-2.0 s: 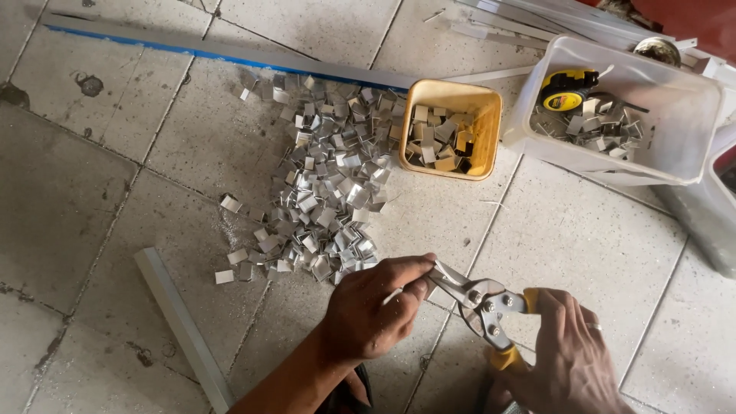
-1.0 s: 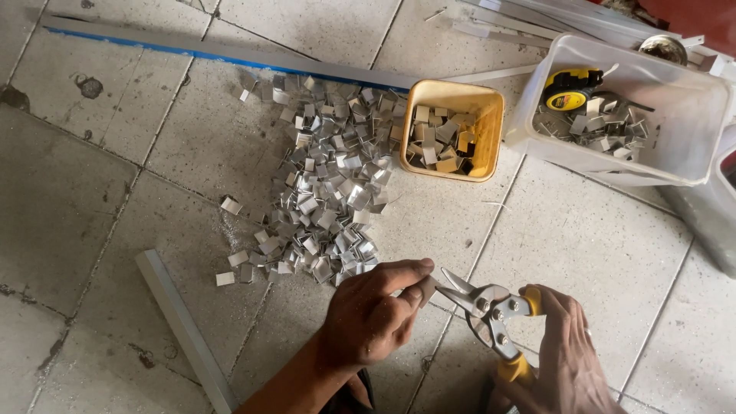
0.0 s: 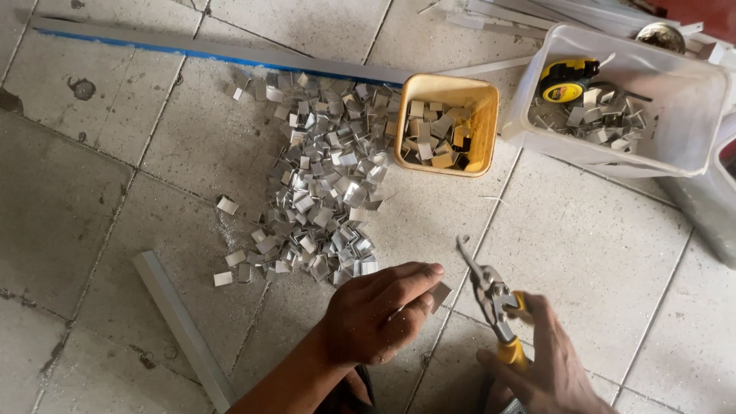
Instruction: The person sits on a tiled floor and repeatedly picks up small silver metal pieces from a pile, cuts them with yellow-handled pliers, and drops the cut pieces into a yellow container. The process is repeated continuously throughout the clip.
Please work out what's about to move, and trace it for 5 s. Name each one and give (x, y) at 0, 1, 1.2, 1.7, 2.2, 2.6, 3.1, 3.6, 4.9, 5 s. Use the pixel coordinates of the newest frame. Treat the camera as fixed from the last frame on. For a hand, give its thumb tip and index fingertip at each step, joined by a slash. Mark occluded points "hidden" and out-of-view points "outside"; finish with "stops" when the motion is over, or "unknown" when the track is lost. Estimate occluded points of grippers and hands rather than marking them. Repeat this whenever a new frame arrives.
yellow-handled metal snips: (498, 308) (452, 371) (460, 361) (472, 342) (502, 312) (496, 306) (494, 302) (502, 297) (514, 301) (515, 303)
small silver metal piece: hidden hidden hidden (389, 242) (400, 232) (414, 255) (416, 265) (416, 264) (413, 195) (421, 158)
left hand: (430, 292)/(417, 310) (350, 224)/(344, 236) (360, 232)/(356, 231) (374, 246)/(368, 243) (393, 246)/(392, 225) (422, 274)/(415, 256) (413, 269)/(418, 265) (411, 261)/(418, 260) (424, 208)/(410, 206) (424, 172)/(418, 166)
right hand: (478, 356)/(510, 302) (474, 401)/(485, 349) outside/(490, 345) (479, 404)/(494, 339) (485, 371)/(510, 328) (493, 349)/(540, 300) (506, 340)/(546, 294) (497, 330)/(525, 317) (498, 351)/(535, 312) (499, 352)/(538, 314)

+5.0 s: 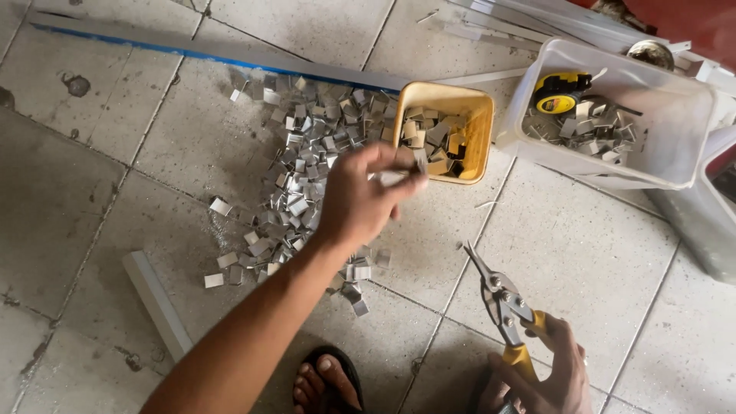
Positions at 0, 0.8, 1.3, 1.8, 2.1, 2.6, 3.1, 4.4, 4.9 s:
yellow-handled metal snips: (508, 310) (514, 305) (505, 279) (501, 285) (495, 297) (450, 345) (506, 293) (494, 309) (493, 316)
small silver metal piece: hidden hidden (429, 221) (421, 235) (424, 209) hidden hidden hidden hidden
small silver metal piece: hidden hidden hidden hidden hidden (389, 228) (404, 241) (415, 259) (419, 255)
left hand: (422, 178)/(415, 173) (414, 149)/(417, 133) (419, 222)/(429, 203) (413, 231)/(430, 222) (416, 200)/(428, 189) (390, 244)/(413, 203) (404, 264)/(410, 220) (392, 283)/(411, 231) (391, 283)/(412, 219)
right hand: (492, 359)/(531, 322) (496, 351)/(536, 316) (494, 317)/(557, 280) (515, 302)/(540, 311) (481, 342)/(506, 323) (451, 394)/(477, 356) (485, 350)/(517, 316) (505, 333)/(545, 315) (504, 337)/(540, 330)

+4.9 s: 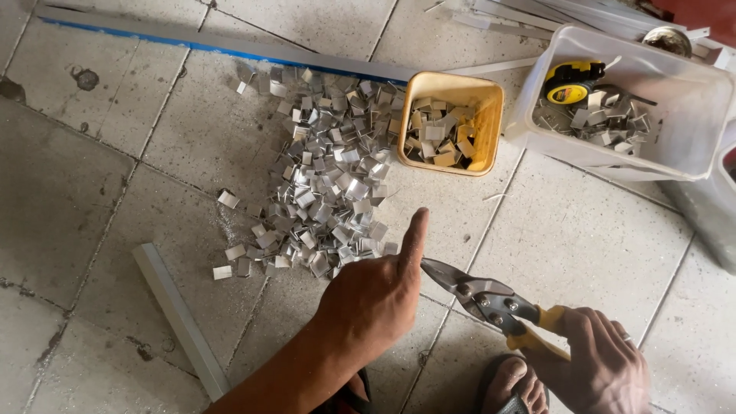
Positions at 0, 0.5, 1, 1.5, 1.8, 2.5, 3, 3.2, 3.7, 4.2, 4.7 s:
yellow-handled metal snips: (501, 308) (480, 323) (466, 342) (465, 339) (502, 299) (496, 308) (499, 298) (498, 301) (489, 310) (496, 306) (484, 307)
small silver metal piece: hidden hidden hidden hidden (395, 229) (397, 244) (405, 234) (399, 227) (398, 231) (400, 253) (410, 259)
left hand: (399, 275)/(420, 211) (421, 257)/(433, 223) (379, 162)/(378, 155) (385, 216)/(382, 212) (391, 229)/(393, 219) (394, 244)/(385, 253) (407, 246)/(412, 246) (400, 238)/(407, 232) (398, 245)/(393, 243) (404, 251)/(409, 245) (414, 252)/(425, 254)
right hand: (513, 330)/(549, 322) (491, 365)/(517, 324) (484, 387)/(502, 347) (482, 387)/(500, 343) (487, 369)/(498, 333) (485, 361)/(494, 340) (483, 368)/(496, 334) (480, 368)/(493, 337) (479, 369)/(495, 335) (481, 369)/(511, 320) (487, 344)/(525, 312)

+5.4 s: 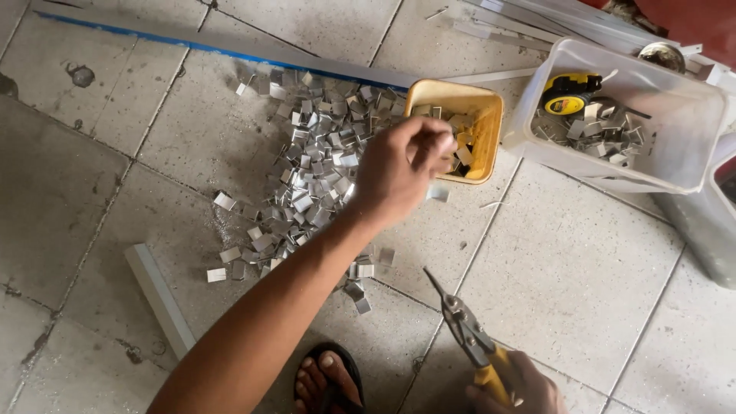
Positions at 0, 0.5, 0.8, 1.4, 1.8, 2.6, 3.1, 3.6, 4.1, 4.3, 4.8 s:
yellow-handled metal snips: (474, 340) (512, 310) (522, 319) (511, 323) (506, 313) (447, 368) (449, 359) (492, 297) (486, 261) stops
small silver metal piece: (438, 193) (438, 193) (450, 222) (445, 217) (434, 256) hidden hidden hidden hidden hidden hidden
small silver metal piece: hidden hidden hidden hidden hidden hidden hidden (402, 223) (427, 214) (427, 214) (428, 223)
left hand: (445, 142)/(449, 134) (421, 223)/(410, 221) (441, 232)/(437, 212) (437, 228)/(442, 209) (439, 286)/(449, 258) (384, 129)/(387, 104) (363, 182)/(370, 175) (400, 231)/(398, 225) (426, 226)/(415, 221) (426, 228)/(417, 221) (419, 231)/(426, 217)
right hand: (466, 390)/(490, 361) (494, 365)/(505, 350) (498, 371)/(513, 355) (486, 376)/(520, 329) (500, 351)/(552, 305) (456, 402)/(478, 369) (465, 398)/(484, 363) (480, 353)/(513, 312) (496, 316)/(540, 276) (495, 312)/(535, 271) (496, 306)/(536, 272)

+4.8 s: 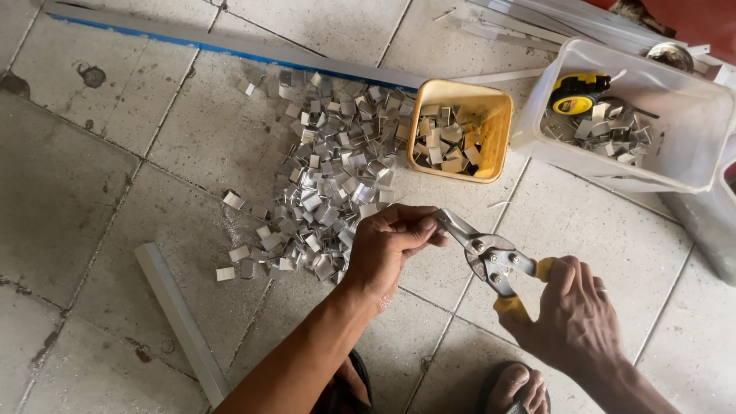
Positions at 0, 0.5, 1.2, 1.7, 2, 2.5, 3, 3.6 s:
yellow-handled metal snips: (498, 263) (469, 338) (526, 296) (520, 261) (518, 264) (460, 369) (454, 370) (498, 295)
small silver metal piece: (440, 220) (430, 194) hidden hidden hidden hidden hidden hidden
small silver metal piece: hidden hidden (461, 192) (457, 209) (447, 211) hidden hidden hidden
small silver metal piece: hidden hidden hidden hidden hidden hidden (385, 172) (414, 228)
left hand: (431, 228)/(438, 214) (423, 202)/(425, 191) (456, 200)/(455, 192) (452, 216)/(454, 205) (443, 218)/(444, 208) (432, 162)/(440, 133) (380, 200)/(381, 199) (413, 224)/(419, 213)
right hand: (507, 304)/(546, 270) (486, 384)/(500, 346) (509, 332)/(556, 291) (526, 302)/(569, 268) (532, 288)/(563, 290) (485, 401)/(488, 360) (469, 389)/(489, 355) (486, 342)/(522, 299)

